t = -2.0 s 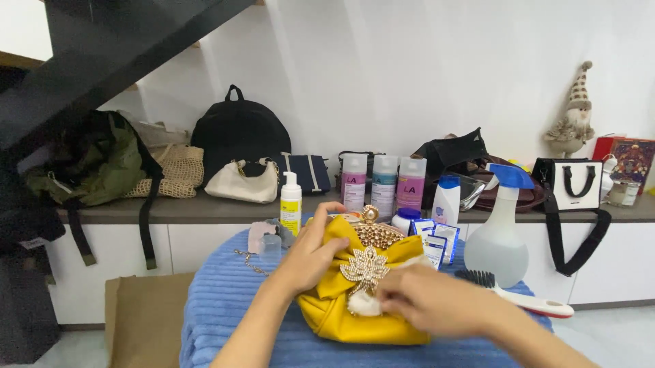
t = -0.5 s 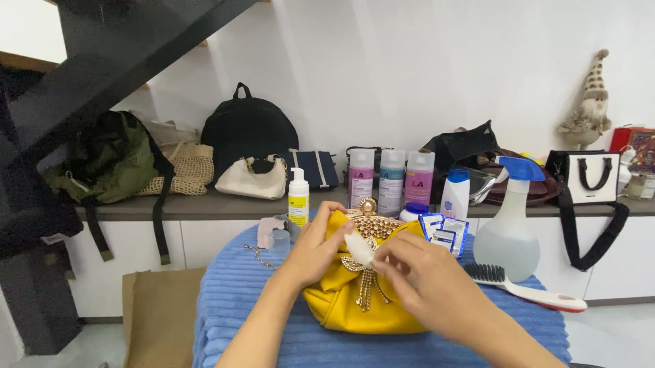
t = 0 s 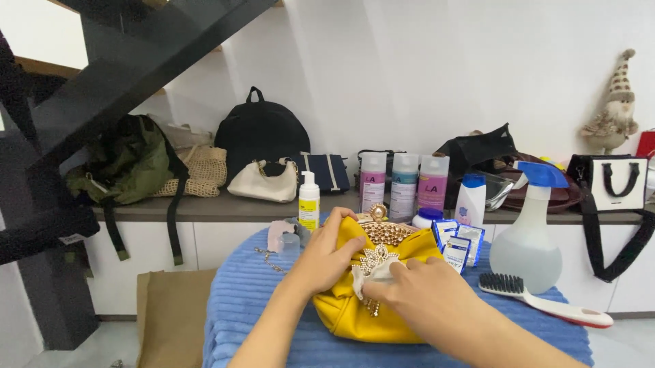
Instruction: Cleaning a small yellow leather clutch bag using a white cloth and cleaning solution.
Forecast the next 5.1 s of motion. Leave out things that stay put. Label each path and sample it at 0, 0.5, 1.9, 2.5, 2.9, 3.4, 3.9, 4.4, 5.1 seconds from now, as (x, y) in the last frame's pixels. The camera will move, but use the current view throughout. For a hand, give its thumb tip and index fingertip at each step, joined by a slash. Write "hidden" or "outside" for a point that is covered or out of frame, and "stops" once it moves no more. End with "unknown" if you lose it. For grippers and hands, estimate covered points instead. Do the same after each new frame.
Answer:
yellow leather clutch bag: (377, 281) (380, 282) (388, 281) (392, 291) (387, 284) (394, 280) (384, 291) (388, 287) (392, 285)
white cleaning cloth: (370, 276) (369, 296) (331, 288) (348, 286) (333, 291) (340, 264) (376, 258) (361, 260) (340, 266)
left hand: (361, 239)/(357, 223) (362, 236)/(357, 224) (351, 234)/(345, 236) (346, 237)/(344, 237) (348, 236)/(344, 239) (339, 228)/(340, 234) (340, 226)/(345, 206) (351, 238)/(355, 238) (354, 264)/(350, 253)
right hand: (401, 298)/(372, 289) (416, 297)/(389, 297) (324, 325)/(344, 293) (274, 356)/(312, 301) (333, 345)/(318, 316) (328, 331)/(326, 287) (378, 252)/(366, 238) (408, 221)/(402, 216) (395, 242)/(395, 231)

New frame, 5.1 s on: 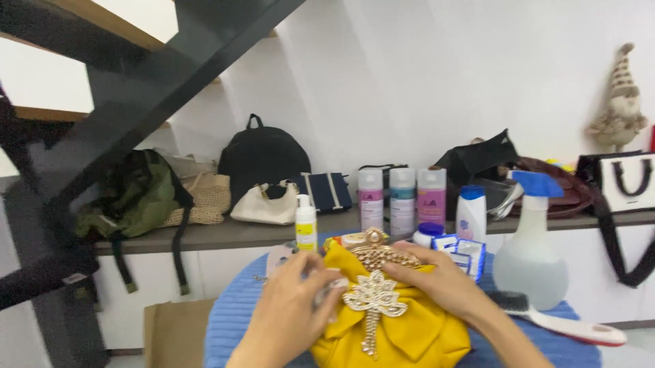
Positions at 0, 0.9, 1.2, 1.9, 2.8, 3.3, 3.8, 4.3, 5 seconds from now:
yellow leather clutch bag: (387, 309) (389, 309) (384, 307) (392, 310) (380, 311) (391, 310) (389, 313) (384, 318) (397, 319)
white cleaning cloth: (330, 291) (343, 295) (317, 277) (342, 316) (299, 300) (345, 282) (345, 293) (337, 286) (370, 319)
left hand: (344, 289)/(340, 277) (339, 294)/(352, 283) (316, 278)/(323, 273) (341, 304)/(358, 296) (289, 301)/(285, 298) (341, 291)/(342, 284) (345, 312)/(358, 305) (355, 300)/(358, 297) (377, 358)/(404, 337)
right hand: (385, 264)/(389, 250) (389, 266)/(388, 254) (388, 266)/(388, 255) (389, 275)/(390, 257) (384, 275)/(382, 262) (387, 273)/(385, 256) (383, 274)/(380, 259) (381, 278)/(381, 262) (387, 273)/(383, 262)

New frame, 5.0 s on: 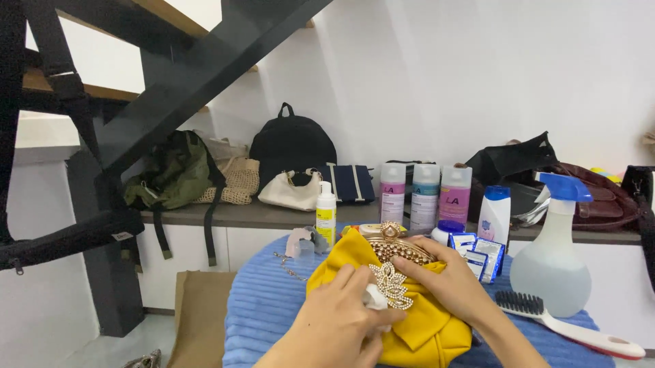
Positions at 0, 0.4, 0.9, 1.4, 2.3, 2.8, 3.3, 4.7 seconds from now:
yellow leather clutch bag: (401, 302) (393, 299) (386, 299) (397, 302) (398, 302) (390, 307) (368, 305) (364, 305)
white cleaning cloth: (375, 297) (326, 293) (222, 297) (388, 263) (355, 263) (366, 263) (358, 289) (347, 292)
left hand: (377, 332)/(404, 318) (344, 301)/(346, 299) (234, 271)/(233, 252) (382, 269)/(395, 265) (374, 269)/(369, 258) (359, 280)/(359, 275) (347, 302)/(355, 295) (345, 315)/(353, 309)
right hand: (395, 258)/(394, 249) (395, 256)/(395, 248) (394, 257)/(393, 249) (399, 257)/(402, 245) (398, 254)/(397, 252) (392, 265)/(394, 227) (378, 299)/(364, 284) (361, 314)/(361, 293)

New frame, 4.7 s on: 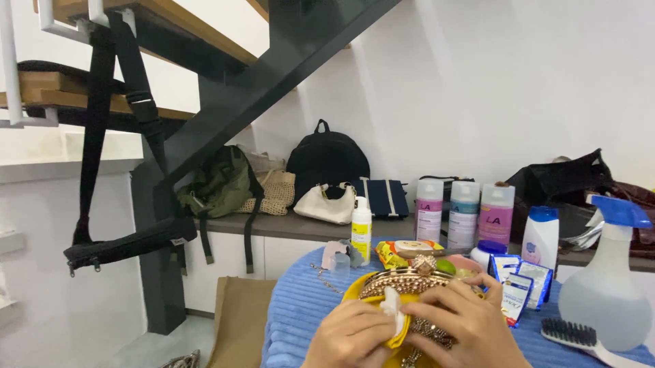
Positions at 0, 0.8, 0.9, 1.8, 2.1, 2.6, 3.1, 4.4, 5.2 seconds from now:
yellow leather clutch bag: (407, 322) (398, 327) (402, 330) (400, 318) (408, 319) (413, 318) (415, 321) (420, 317) (428, 326)
white cleaning cloth: (392, 308) (391, 305) (386, 301) (342, 293) (378, 297) (361, 315) (365, 327) (367, 337) (408, 307)
left hand: (389, 331)/(398, 325) (405, 316)/(404, 320) (396, 324)/(383, 333) (342, 286)/(344, 279) (404, 333)/(407, 313) (400, 325)/(367, 303) (404, 315)/(406, 296) (394, 320)/(361, 316) (410, 348)/(420, 312)
right hand: (403, 331)/(404, 310) (413, 320)/(407, 309) (419, 314)/(412, 308) (405, 325)/(415, 315) (431, 299)/(422, 294) (433, 293)/(422, 286) (439, 286)/(430, 271) (444, 290)/(433, 266) (475, 307)/(475, 313)

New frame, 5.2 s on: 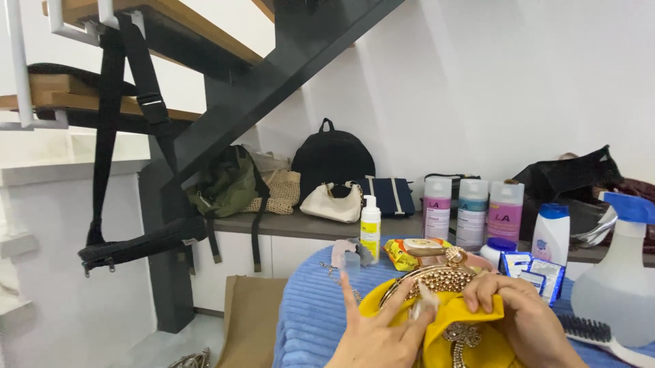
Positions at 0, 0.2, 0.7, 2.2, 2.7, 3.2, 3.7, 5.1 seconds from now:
white cleaning cloth: (424, 304) (420, 327) (418, 288) (383, 289) (402, 295) (404, 321) (387, 326) (401, 286)
left hand: (426, 344)/(435, 308) (419, 354)/(413, 354) (422, 301)/(419, 298) (361, 304)/(370, 287) (402, 324)/(419, 306) (396, 325)/(405, 311) (379, 361)/(390, 349) (390, 304)/(408, 292)
right hand: (490, 303)/(490, 309) (490, 304)/(492, 314) (480, 299)/(485, 313) (484, 303)/(487, 314) (488, 301)/(489, 312) (485, 299)/(483, 313) (490, 294)/(488, 316) (466, 304)/(469, 325)

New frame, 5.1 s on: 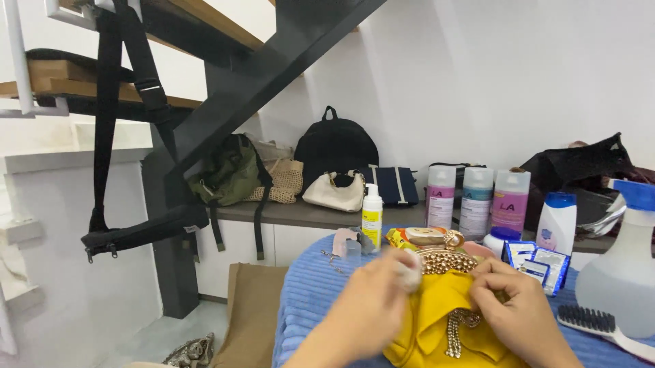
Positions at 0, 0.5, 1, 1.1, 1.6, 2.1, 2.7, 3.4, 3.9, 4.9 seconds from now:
yellow leather clutch bag: (442, 311) (442, 304) (446, 313) (449, 312) (460, 318) (449, 311) (441, 299) (440, 287) (447, 288) (434, 287)
white cleaning cloth: (408, 271) (393, 294) (423, 340) (411, 337) (447, 266) (451, 330) (421, 313) (405, 263) (446, 264) (389, 191)
left hand: (397, 289)/(415, 277) (429, 332)/(432, 298) (406, 355)/(408, 334) (391, 328)/(390, 319) (446, 311)/(448, 254) (436, 342)/(443, 339) (419, 326)/(453, 269) (412, 271)/(397, 250) (428, 272)/(435, 257) (386, 185)/(380, 181)
right hand: (473, 291)/(475, 311) (450, 316)/(438, 298) (470, 290)/(481, 296) (473, 291)/(487, 295) (480, 296)/(492, 297) (474, 293)/(477, 292) (448, 294)/(448, 248) (456, 252)/(453, 251) (466, 243)/(455, 250) (460, 251)/(455, 251)

